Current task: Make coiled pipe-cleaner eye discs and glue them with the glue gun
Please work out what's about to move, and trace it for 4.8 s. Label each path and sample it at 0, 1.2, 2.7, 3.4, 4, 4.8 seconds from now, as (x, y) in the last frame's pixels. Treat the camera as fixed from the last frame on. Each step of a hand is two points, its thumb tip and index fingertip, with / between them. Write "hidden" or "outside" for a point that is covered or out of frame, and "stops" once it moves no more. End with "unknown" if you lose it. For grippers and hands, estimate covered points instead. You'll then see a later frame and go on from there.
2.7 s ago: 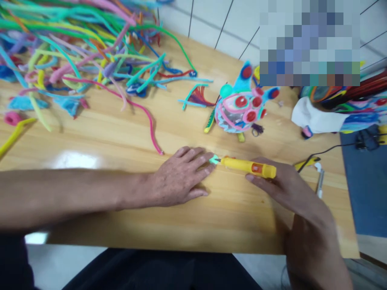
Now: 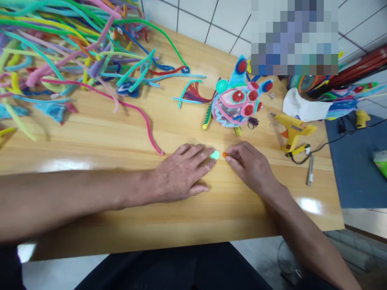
small orange disc: (225, 155) (214, 154) (217, 154) stops
right hand: (229, 156)/(227, 155) (220, 157)/(218, 158) (222, 155)/(219, 154) (225, 155)/(220, 152) (223, 156)/(217, 153) (225, 156)/(222, 148)

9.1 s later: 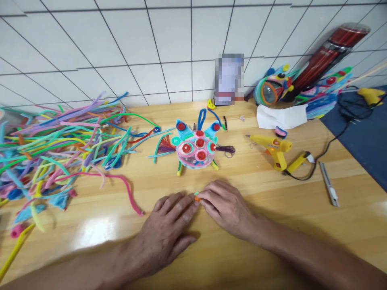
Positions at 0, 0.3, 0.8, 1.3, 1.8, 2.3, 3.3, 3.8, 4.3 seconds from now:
mint green coiled pipe-cleaner disc: (197, 197) (196, 197) (197, 196) (197, 196) (197, 197) (197, 199) (198, 200) (197, 204) (193, 221)
small orange disc: (197, 199) (196, 199) (197, 199) (197, 199) (197, 200) (197, 200) (198, 200) (198, 205) (195, 221)
left hand: (195, 230)/(198, 204) (196, 231)/(198, 205) (196, 231)/(199, 206) (196, 231)/(199, 206) (196, 231)/(199, 205) (181, 225)/(191, 220) (180, 212)/(186, 208) (181, 210)/(185, 209) (190, 224)/(194, 221)
right hand: (201, 199)/(198, 201) (200, 201)/(198, 201) (201, 200)/(198, 201) (201, 201)/(198, 202) (202, 200)/(198, 201) (212, 197)/(203, 204) (201, 203)/(197, 195) (203, 204)/(200, 204) (197, 222)/(194, 218)

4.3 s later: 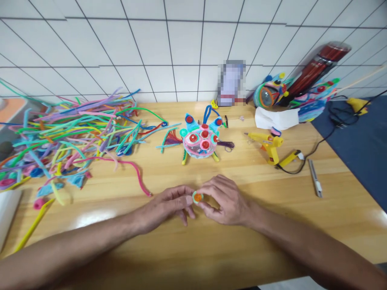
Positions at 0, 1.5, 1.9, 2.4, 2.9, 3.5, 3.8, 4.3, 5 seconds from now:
mint green coiled pipe-cleaner disc: (197, 197) (196, 204) (195, 203) (194, 201) (194, 201) (192, 199) (196, 186) stops
small orange disc: (198, 197) (197, 206) (196, 204) (195, 203) (196, 202) (194, 200) (197, 186) stops
left hand: (195, 199)/(197, 201) (197, 203)/(195, 210) (196, 202)/(192, 207) (196, 201)/(192, 205) (196, 201)/(193, 204) (194, 199)/(192, 198) (188, 202)/(193, 194) (192, 205)/(198, 192) (193, 206)/(199, 192)
right hand: (200, 200)/(198, 196) (197, 206)/(193, 199) (197, 207)/(190, 196) (197, 205)/(194, 197) (197, 205)/(193, 197) (199, 200)/(193, 195) (203, 188)/(198, 184) (203, 186)/(200, 186) (203, 187)/(199, 187)

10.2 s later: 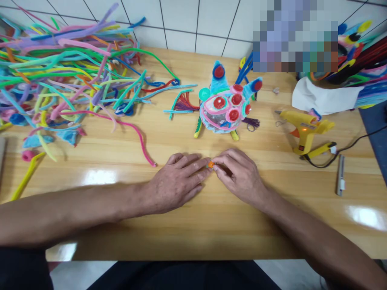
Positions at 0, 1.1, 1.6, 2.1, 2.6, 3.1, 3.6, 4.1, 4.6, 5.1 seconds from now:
left hand: (202, 183)/(211, 171) (199, 180)/(205, 172) (198, 176)/(208, 169) (203, 180)/(213, 170) (208, 154)/(188, 167) (221, 186)/(204, 178) (225, 206)/(199, 192) (222, 210)/(198, 193) (222, 213)/(198, 198) (220, 214)/(195, 194)
right hand: (218, 165)/(211, 165) (213, 168)/(211, 162) (215, 167)/(216, 166) (227, 161)/(228, 166) (236, 160)/(243, 173) (230, 167)/(228, 172) (223, 201)/(212, 200) (221, 204)/(217, 207) (221, 210)/(220, 214) (219, 209)/(220, 215)

